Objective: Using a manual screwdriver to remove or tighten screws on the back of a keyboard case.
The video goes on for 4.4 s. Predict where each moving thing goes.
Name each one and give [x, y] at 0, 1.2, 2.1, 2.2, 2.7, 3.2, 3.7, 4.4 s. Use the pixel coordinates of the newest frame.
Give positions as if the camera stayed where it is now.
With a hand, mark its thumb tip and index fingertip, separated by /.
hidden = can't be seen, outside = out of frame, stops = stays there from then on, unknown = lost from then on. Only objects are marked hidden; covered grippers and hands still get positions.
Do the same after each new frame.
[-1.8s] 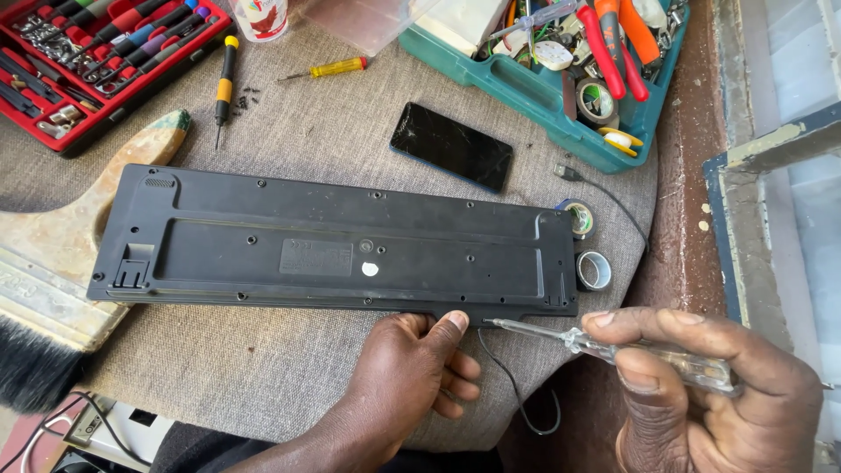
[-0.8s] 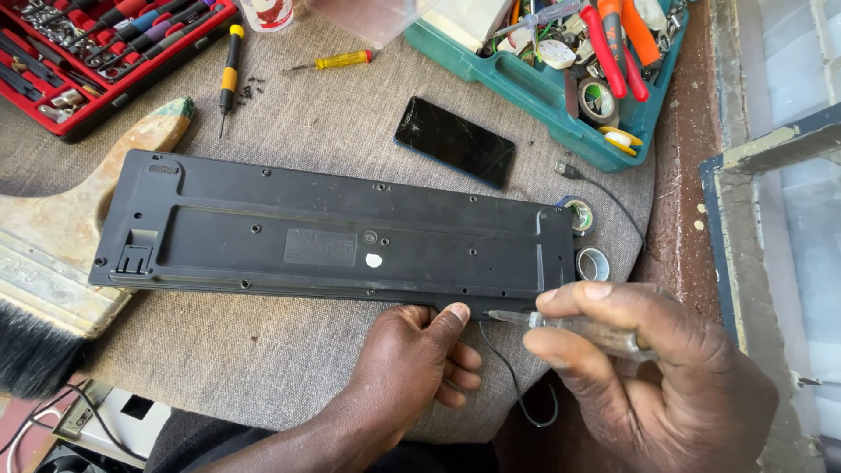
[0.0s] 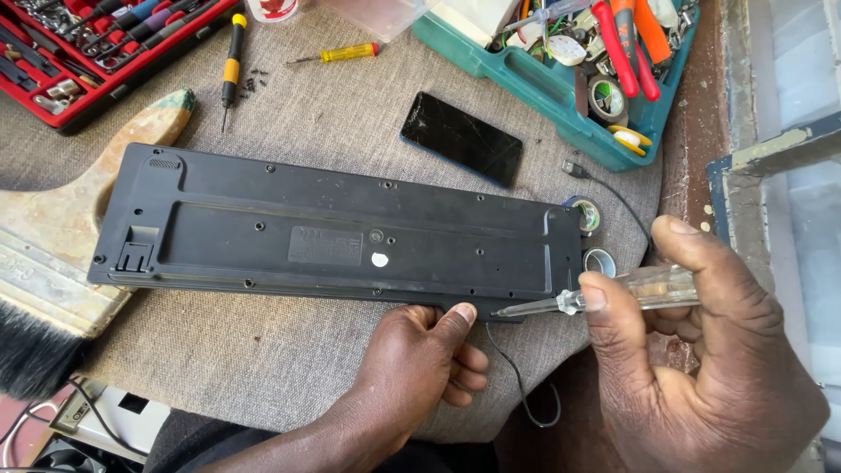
clear-handled screwdriver: [598, 297] [603, 316] [595, 310] [593, 306] [603, 302] [609, 301] [610, 300] [609, 307]
right hand: [593, 262]/[671, 229] [561, 273]/[644, 240] [605, 274]/[652, 215] [588, 255]/[648, 217] [566, 269]/[683, 197] [590, 279]/[703, 193] [588, 295]/[683, 220] [614, 295]/[693, 229]

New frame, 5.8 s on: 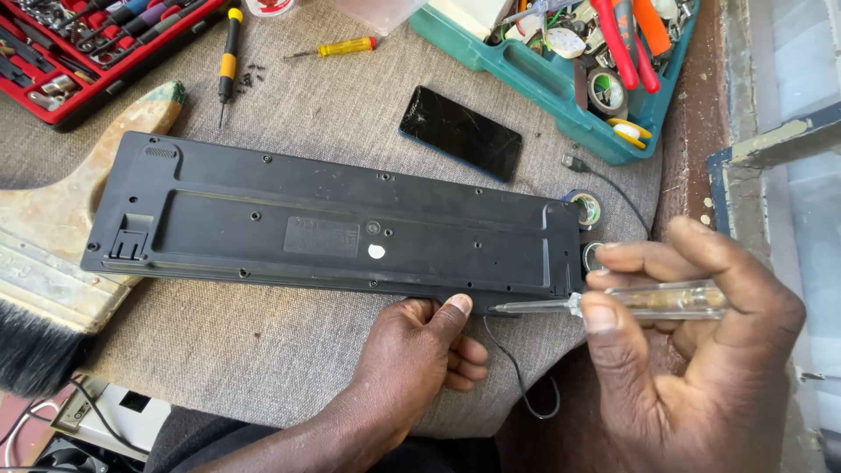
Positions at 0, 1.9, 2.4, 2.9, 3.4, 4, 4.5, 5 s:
clear-handled screwdriver: [611, 304] hidden [343, 72] [321, 57] [486, 118] [520, 239] [516, 235] [525, 244]
left hand: [464, 295]/[471, 336] [467, 283]/[460, 285] [388, 258]/[384, 252] [459, 317]/[457, 325] [450, 325]/[465, 322] [435, 309]/[444, 317] [432, 291]/[445, 316] [435, 295]/[442, 328]
right hand: [597, 295]/[685, 236] outside [250, 66]/[253, 50] [252, 66]/[265, 62] [444, 123]/[444, 132] [482, 238]/[476, 240] [478, 233]/[471, 237] [497, 247]/[490, 246]

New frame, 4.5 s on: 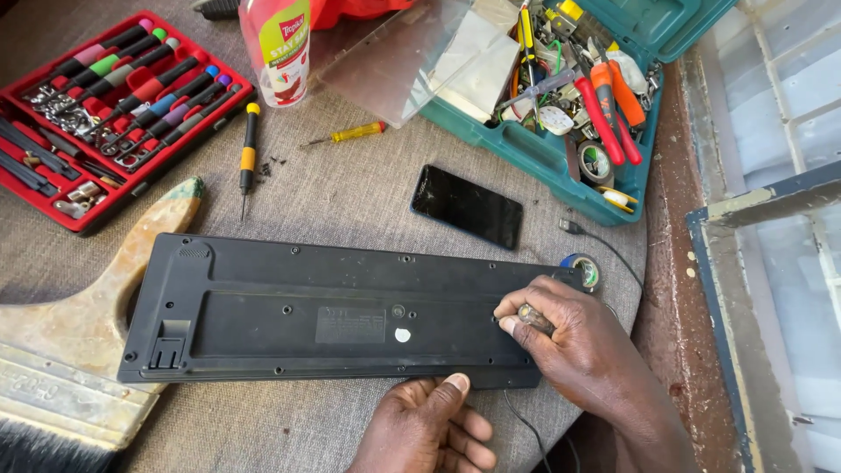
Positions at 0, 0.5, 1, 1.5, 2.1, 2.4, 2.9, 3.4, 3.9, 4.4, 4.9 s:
clear-handled screwdriver: [541, 322] [549, 329] [542, 328] [546, 331] [541, 340] [544, 337] [542, 340] [537, 335] [536, 336] [529, 330] [549, 327]
left hand: [461, 375]/[476, 399] [466, 380]/[475, 414] [468, 383]/[484, 396] stops
right hand: [505, 321]/[497, 322] [522, 331]/[516, 329] [499, 321]/[492, 323] [504, 321]/[499, 321] [505, 333]/[505, 324] [504, 332]/[505, 324] [504, 333]/[505, 325] [508, 330]/[504, 323] [506, 331]/[504, 325] [502, 330]/[507, 331] [512, 322]/[514, 316]

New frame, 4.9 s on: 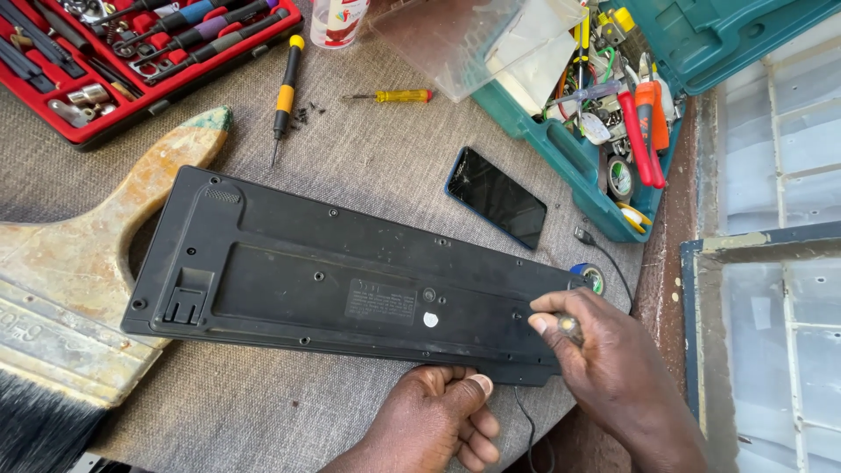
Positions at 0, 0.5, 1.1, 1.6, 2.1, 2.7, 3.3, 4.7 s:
clear-handled screwdriver: [574, 331] [740, 362] outside [672, 407] outside [795, 381] [761, 358] [758, 346]
small black screw: [531, 315] [595, 337] hidden hidden hidden [721, 363] [695, 348] [701, 343]
left hand: [489, 380]/[498, 394] [487, 378]/[497, 394] [485, 384]/[482, 388] [471, 380]/[475, 396] [547, 460]/[501, 448] [558, 371]/[576, 327] [570, 376]/[587, 328] [571, 375]/[595, 336]
right hand: [540, 321]/[538, 315] [779, 362]/[743, 326] outside [677, 348]/[651, 350] outside [800, 381]/[839, 348] [763, 364]/[789, 322] [760, 351]/[791, 304]

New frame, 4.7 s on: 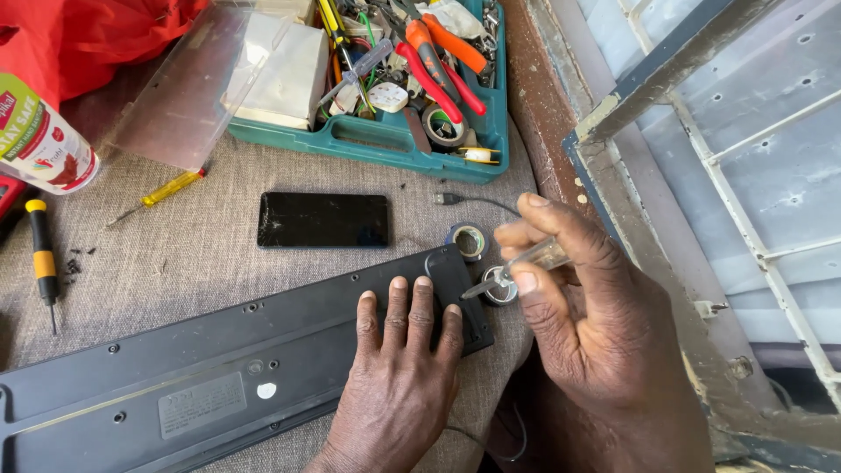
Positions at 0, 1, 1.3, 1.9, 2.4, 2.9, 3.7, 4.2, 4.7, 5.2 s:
clear-handled screwdriver: [520, 268] [512, 266] [517, 267] [519, 259] [513, 263] [519, 267] [562, 235] [514, 204] stops
right hand: [525, 273]/[531, 205] [528, 268]/[522, 209] [497, 232]/[528, 209] [503, 264]/[541, 183] [481, 258]/[521, 208] [488, 251]/[562, 180] [552, 220]/[634, 142] [522, 186]/[565, 111] stops

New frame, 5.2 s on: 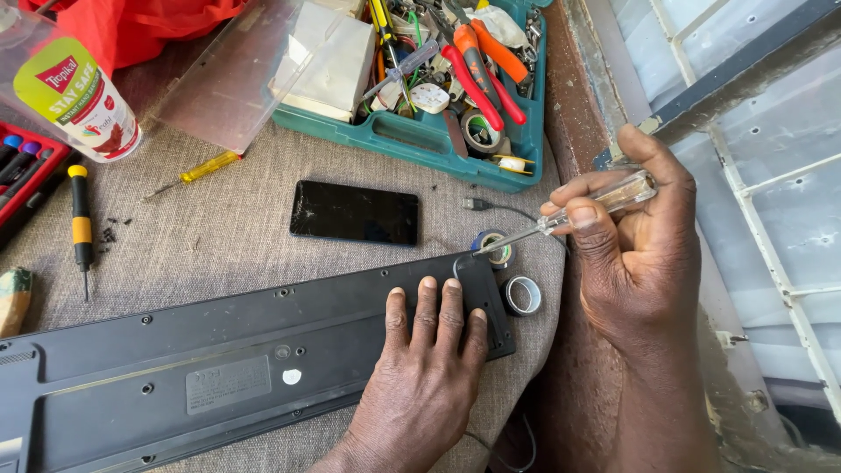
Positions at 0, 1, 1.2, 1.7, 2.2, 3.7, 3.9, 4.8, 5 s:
clear-handled screwdriver: [566, 218] [534, 202] [534, 199] [534, 207] [542, 207] [540, 218] stops
right hand: [580, 200]/[624, 136] [517, 191]/[546, 114] [500, 188]/[545, 116] [528, 191]/[566, 114] [548, 190]/[577, 115] [542, 199]/[571, 118] [533, 184]/[579, 114] [532, 185]/[580, 141] [538, 213]/[590, 127]

